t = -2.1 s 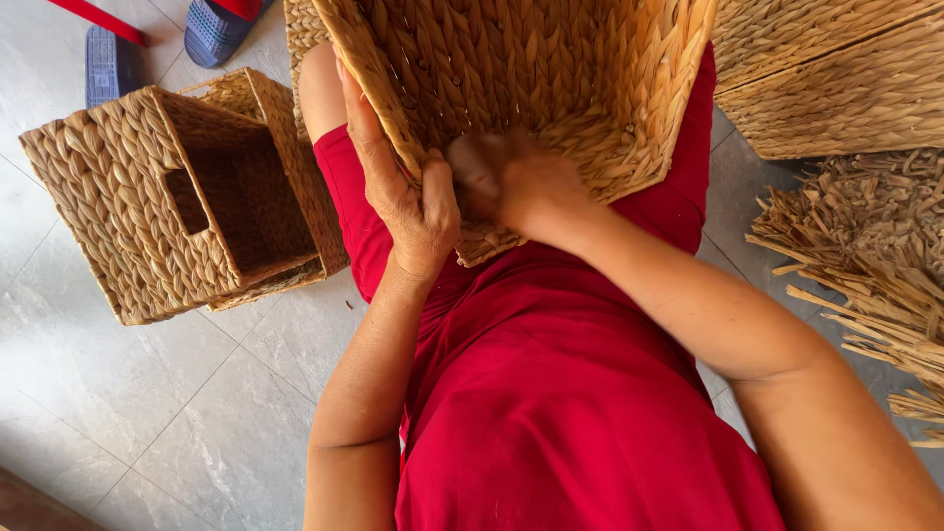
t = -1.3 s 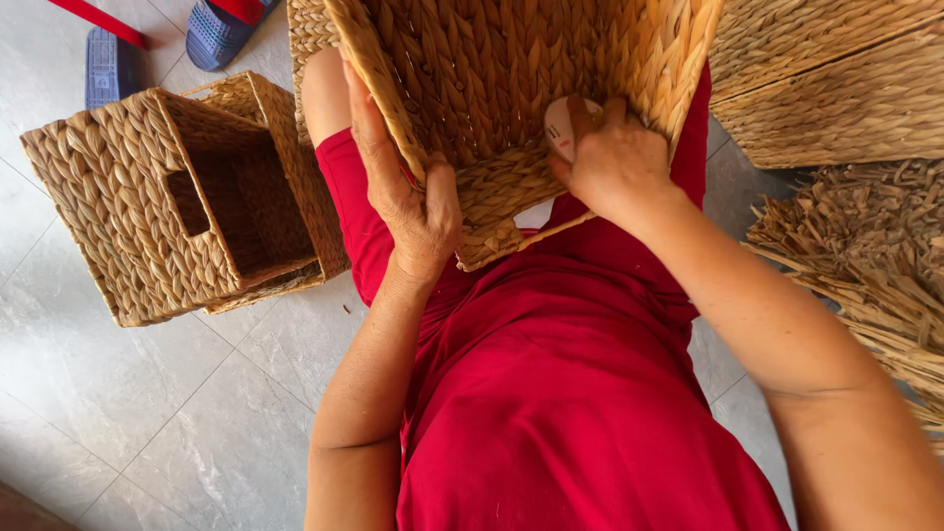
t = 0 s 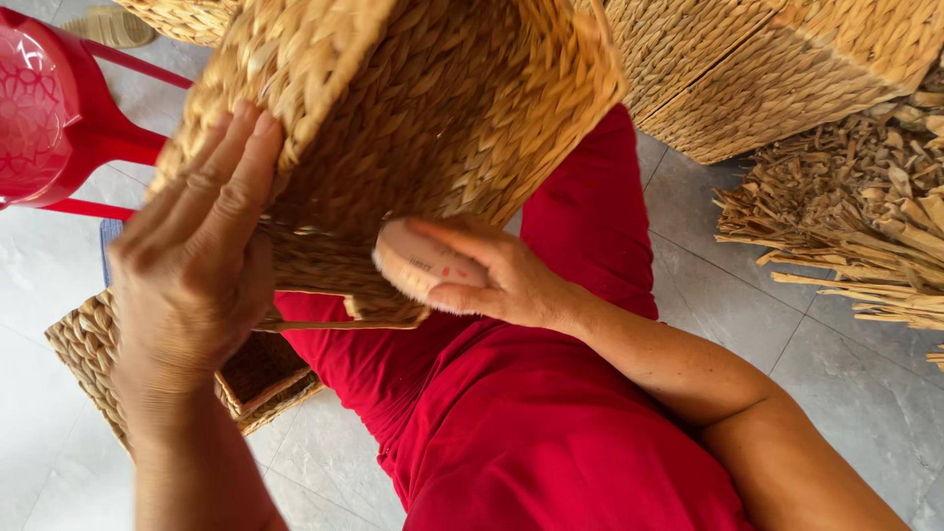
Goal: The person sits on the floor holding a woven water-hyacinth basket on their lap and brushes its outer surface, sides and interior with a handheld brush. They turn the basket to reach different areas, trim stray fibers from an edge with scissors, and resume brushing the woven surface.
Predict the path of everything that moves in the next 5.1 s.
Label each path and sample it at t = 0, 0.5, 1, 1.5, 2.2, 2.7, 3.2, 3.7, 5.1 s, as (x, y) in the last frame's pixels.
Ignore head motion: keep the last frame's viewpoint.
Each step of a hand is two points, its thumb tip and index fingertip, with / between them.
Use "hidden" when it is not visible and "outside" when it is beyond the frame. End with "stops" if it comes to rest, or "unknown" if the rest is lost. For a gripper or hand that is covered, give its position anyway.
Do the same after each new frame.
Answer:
woven rectangular basket with handle slots: (398, 140) (459, 164) (433, 186) (435, 186) (436, 191) (433, 192) (442, 185) (442, 182) (446, 194)
pink oval hand brush: (428, 265) (480, 231) (436, 231) (530, 166) (529, 164) (468, 207) (380, 257) (469, 201) (433, 235)
left hand: (214, 182)/(275, 124) (343, 173)/(396, 139) (327, 248)/(264, 200) (345, 276)/(294, 241) (351, 273)/(303, 242) (349, 271)/(299, 242) (346, 273)/(302, 235) (346, 269)/(304, 233) (345, 262)/(301, 231)
right hand: (437, 298)/(420, 221) (474, 258)/(473, 200) (431, 258)/(427, 220) (517, 184)/(532, 153) (519, 188)/(538, 155) (465, 233)/(459, 201) (384, 275)/(393, 244) (462, 226)/(475, 207) (434, 264)/(430, 233)

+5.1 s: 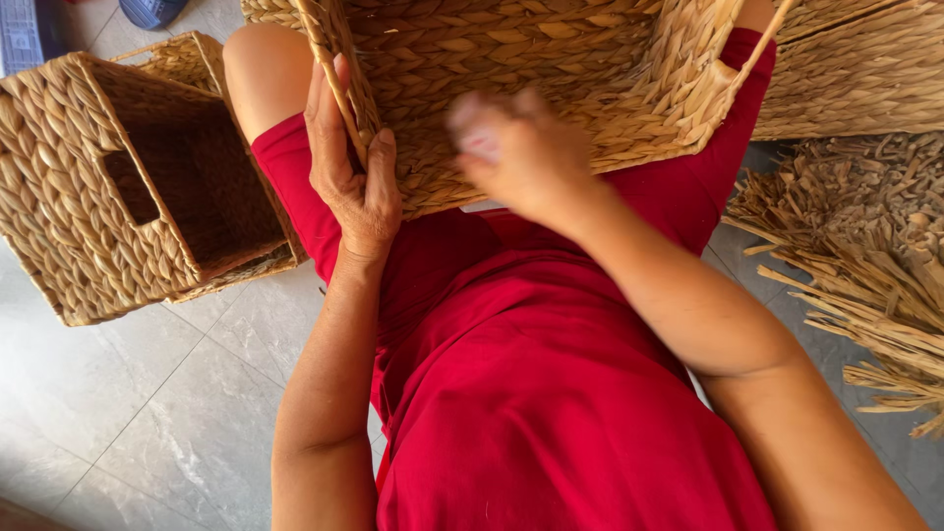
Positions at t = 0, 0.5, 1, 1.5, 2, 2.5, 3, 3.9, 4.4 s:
woven rectangular basket with handle slots: (531, 81) (532, 56) (540, 10) outside outside outside outside (473, 21) (446, 11)
pink oval hand brush: (478, 130) (587, 82) (573, 80) (562, 103) (541, 107) (470, 152) (483, 158) (564, 105) (555, 104)
left hand: (377, 131)/(338, 71) (379, 132)/(341, 61) (379, 128)/(337, 44) outside outside (393, 124)/(285, 30) (397, 132)/(299, 38) (397, 146)/(302, 72) (394, 154)/(300, 94)
right hand: (470, 165)/(474, 126) (567, 113)/(600, 84) (557, 104)/(553, 54) (560, 129)/(559, 44) (531, 137)/(541, 72) (459, 185)/(451, 120) (468, 185)/(494, 157) (549, 150)/(573, 80) (531, 146)/(547, 90)

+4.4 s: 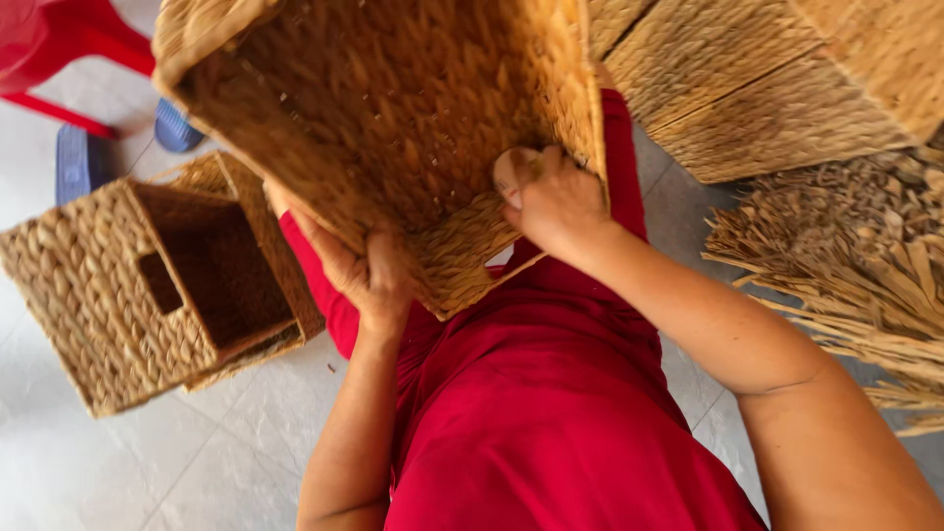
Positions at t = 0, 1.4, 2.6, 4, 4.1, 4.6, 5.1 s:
woven rectangular basket with handle slots: (413, 118) (431, 129) (432, 108) (390, 128) (382, 133) (448, 112) (467, 111)
pink oval hand brush: (516, 177) (509, 185) (503, 191) (637, 165) (643, 150) (723, 75) (721, 52)
left hand: (380, 232)/(298, 193) (379, 227)/(298, 183) outside (179, 196)/(190, 212) (175, 246)/(193, 244) (279, 245)/(245, 236) (305, 259)/(325, 226)
right hand: (500, 213)/(508, 166) (500, 219)/(513, 160) (495, 223)/(500, 160) (662, 185)/(645, 131) (668, 171)/(647, 111) (756, 112)/(735, 49) (762, 71)/(747, 23)

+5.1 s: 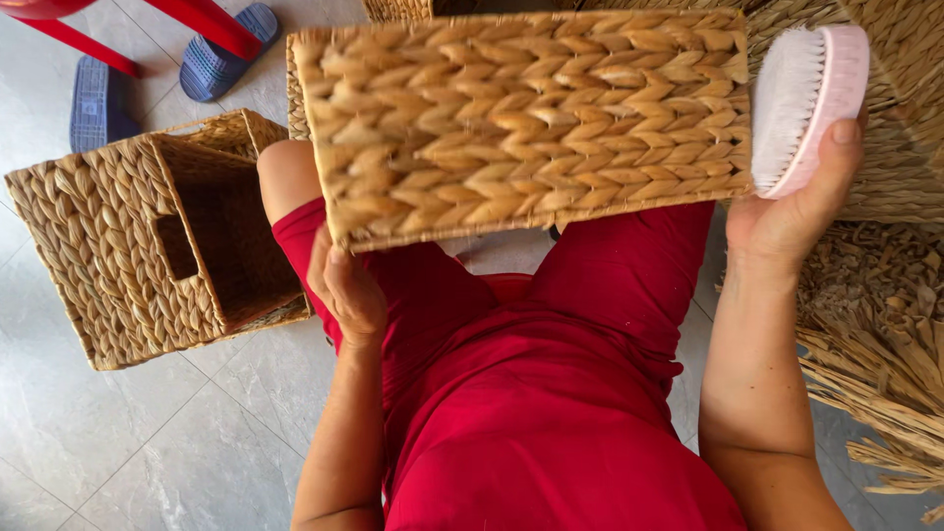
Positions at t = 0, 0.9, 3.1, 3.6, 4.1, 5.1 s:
woven rectangular basket with handle slots: (524, 125) (521, 129) (481, 148) (506, 138) (530, 141) (532, 138)
pink oval hand brush: (808, 109) (707, 160) (904, 75) stops
yellow-handled scissors: hidden hidden hidden (800, 72) (685, 244) (680, 218)
left hand: (332, 254)/(354, 218) (341, 236)/(344, 166) (329, 243)/(294, 199) (356, 226)/(321, 194) (314, 214)/(335, 166) (326, 222)/(340, 169)
right hand: (847, 137)/(837, 78) (676, 195)/(737, 114) unknown

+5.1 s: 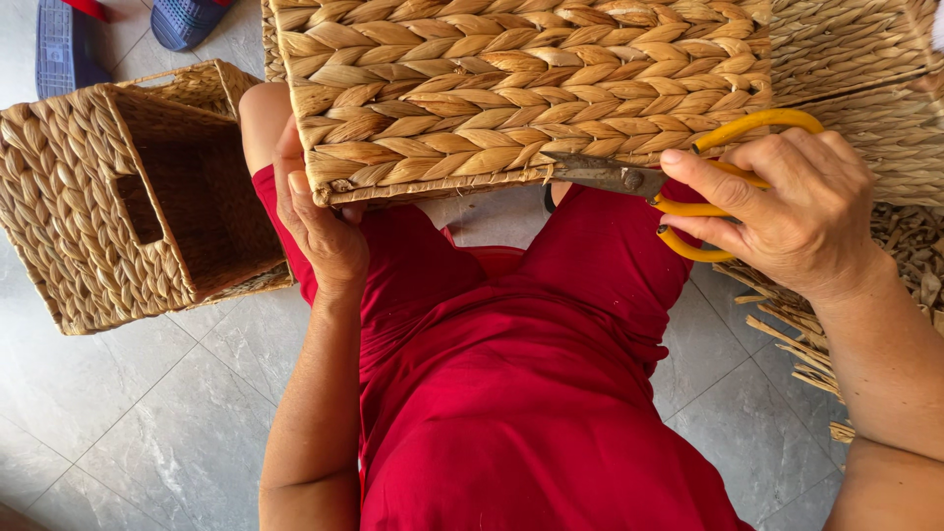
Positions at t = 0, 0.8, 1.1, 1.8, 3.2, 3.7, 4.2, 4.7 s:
woven rectangular basket with handle slots: (524, 89) (524, 85) (519, 84) (444, 112) outside outside (409, 35) (699, 44)
yellow-handled scissors: (686, 184) (682, 196) (652, 256) (633, 180) (496, 164) (522, 199) (678, 225) (720, 146)
left hand: (287, 179)/(308, 120) (290, 183)/(310, 121) (294, 168)/(313, 110) (314, 165)/(323, 101) (343, 153)/(336, 91) (342, 157)/(335, 95) (371, 182)/(329, 108) (357, 179)/(354, 153)
right hand: (665, 220)/(671, 160) (666, 225)/(665, 174) (651, 297)/(628, 226) (623, 212)/(610, 159) (508, 216)/(455, 138) (513, 238)/(462, 164) (630, 235)/(688, 154) (667, 153)/(728, 115)

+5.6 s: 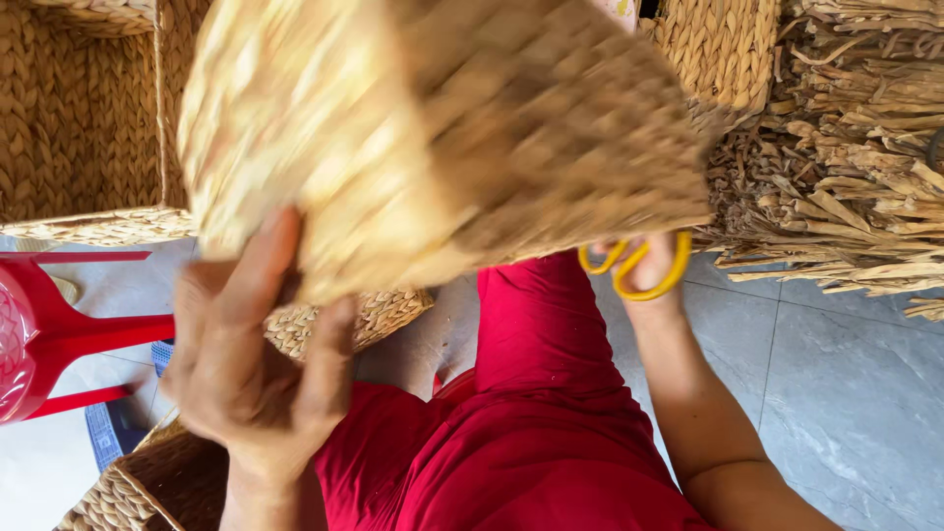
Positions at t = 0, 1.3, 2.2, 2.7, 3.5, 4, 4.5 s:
woven rectangular basket with handle slots: (443, 140) (799, 37) outside stops
yellow-handled scissors: (631, 258) (807, 106) (480, 153) (481, 158) (477, 168) (482, 163) (511, 149)
woven rectangular basket: hidden (368, 36) (368, 36) (368, 36) (368, 36) outside (336, 48)
left hand: (339, 306)/(273, 253) (420, 308)/(418, 286) (410, 492)/(423, 465) outside outside outside (163, 107)/(203, 117)
right hand: (656, 201)/(633, 184) (830, 72)/(868, 75) (471, 170)/(485, 141) (470, 172)/(482, 142) (468, 183)/(479, 150) (469, 178)/(483, 144) (495, 164)/(513, 132)

